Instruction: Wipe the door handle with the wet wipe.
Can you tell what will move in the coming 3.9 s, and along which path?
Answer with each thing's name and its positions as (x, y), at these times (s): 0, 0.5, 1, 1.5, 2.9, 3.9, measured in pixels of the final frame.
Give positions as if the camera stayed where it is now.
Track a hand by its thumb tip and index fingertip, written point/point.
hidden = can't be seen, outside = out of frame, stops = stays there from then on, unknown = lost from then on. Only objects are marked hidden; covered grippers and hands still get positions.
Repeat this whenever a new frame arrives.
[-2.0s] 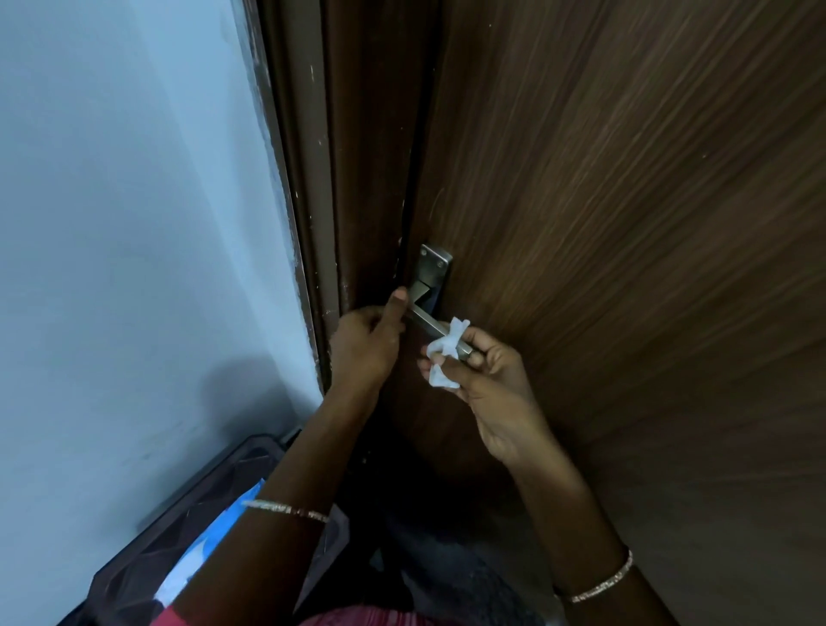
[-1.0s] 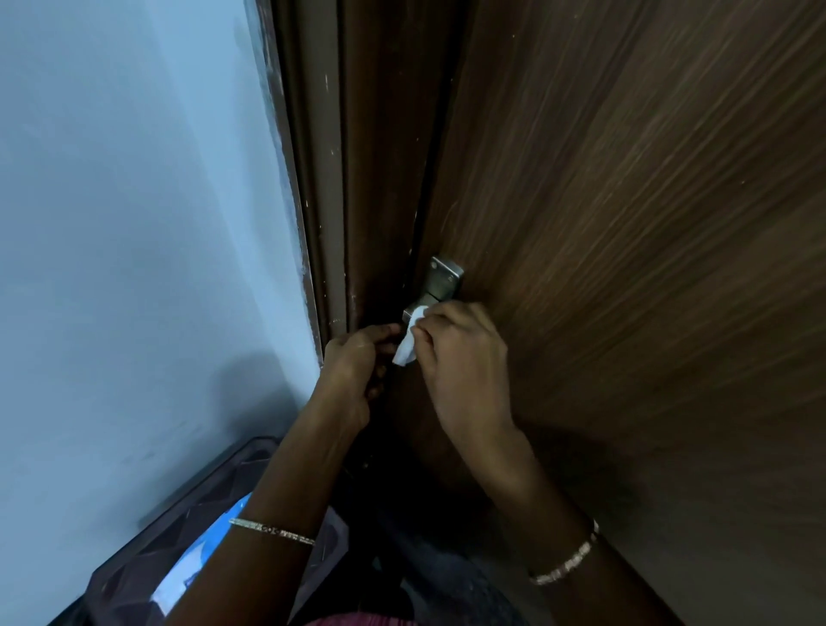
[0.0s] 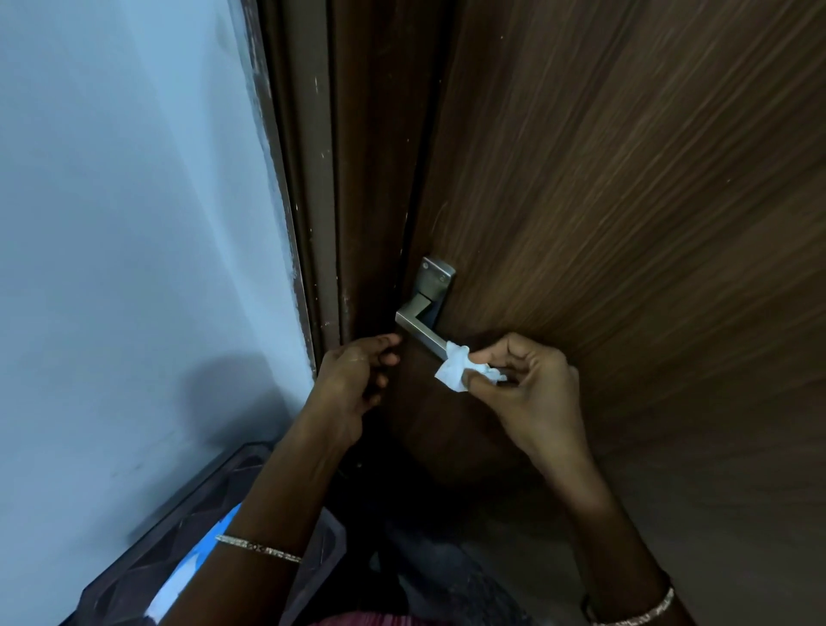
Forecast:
white wet wipe: (462, 368) (442, 340) (449, 362) (466, 363) (455, 368) (460, 376)
left hand: (387, 341)/(400, 342) (389, 347)/(404, 345) (418, 335)/(430, 349) (410, 340)/(421, 347) (395, 347)/(413, 334) (380, 351)/(400, 334)
right hand: (466, 375)/(474, 361) (461, 324)/(444, 299) (453, 359)/(455, 339) (472, 357)/(456, 349) (444, 384)/(455, 364) (469, 372)/(467, 351)

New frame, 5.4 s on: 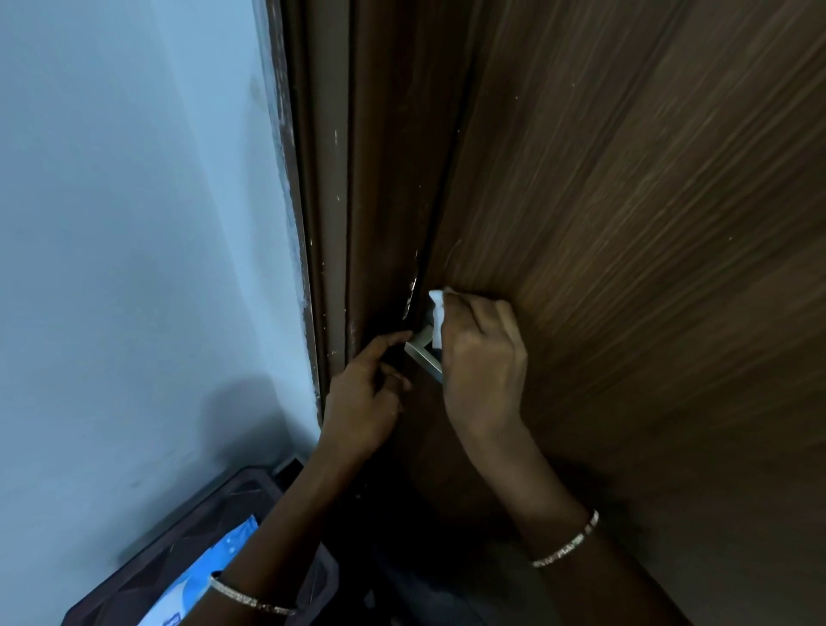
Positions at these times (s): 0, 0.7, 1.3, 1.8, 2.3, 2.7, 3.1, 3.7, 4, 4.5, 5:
white wet wipe: (438, 318) (435, 398) hidden hidden (443, 366) (436, 344) (430, 339) (422, 332) (458, 359) (441, 368) (464, 446)
left hand: (390, 377)/(413, 331) (387, 377)/(404, 338) (386, 379)/(403, 337) (387, 380)/(402, 338) (385, 378)/(402, 337) (386, 375)/(404, 337) (371, 387)/(385, 362) (369, 392)/(382, 379) (376, 391)/(388, 377) (377, 401)/(391, 388) (342, 454)/(359, 444)
right hand: (446, 315)/(450, 295) (447, 413)/(441, 403) unknown

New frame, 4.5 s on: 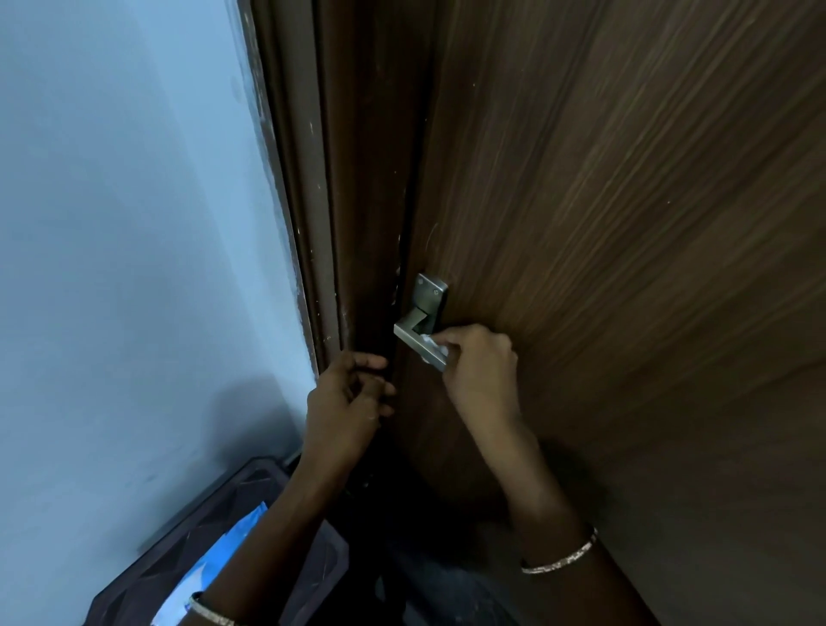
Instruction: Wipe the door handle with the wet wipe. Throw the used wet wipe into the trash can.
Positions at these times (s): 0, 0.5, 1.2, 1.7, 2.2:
white wet wipe: (431, 345) (452, 411) outside outside outside
left hand: (371, 378)/(384, 366) (341, 425)/(355, 415) outside outside outside
right hand: (444, 346)/(433, 326) (479, 427)/(460, 392) outside outside outside

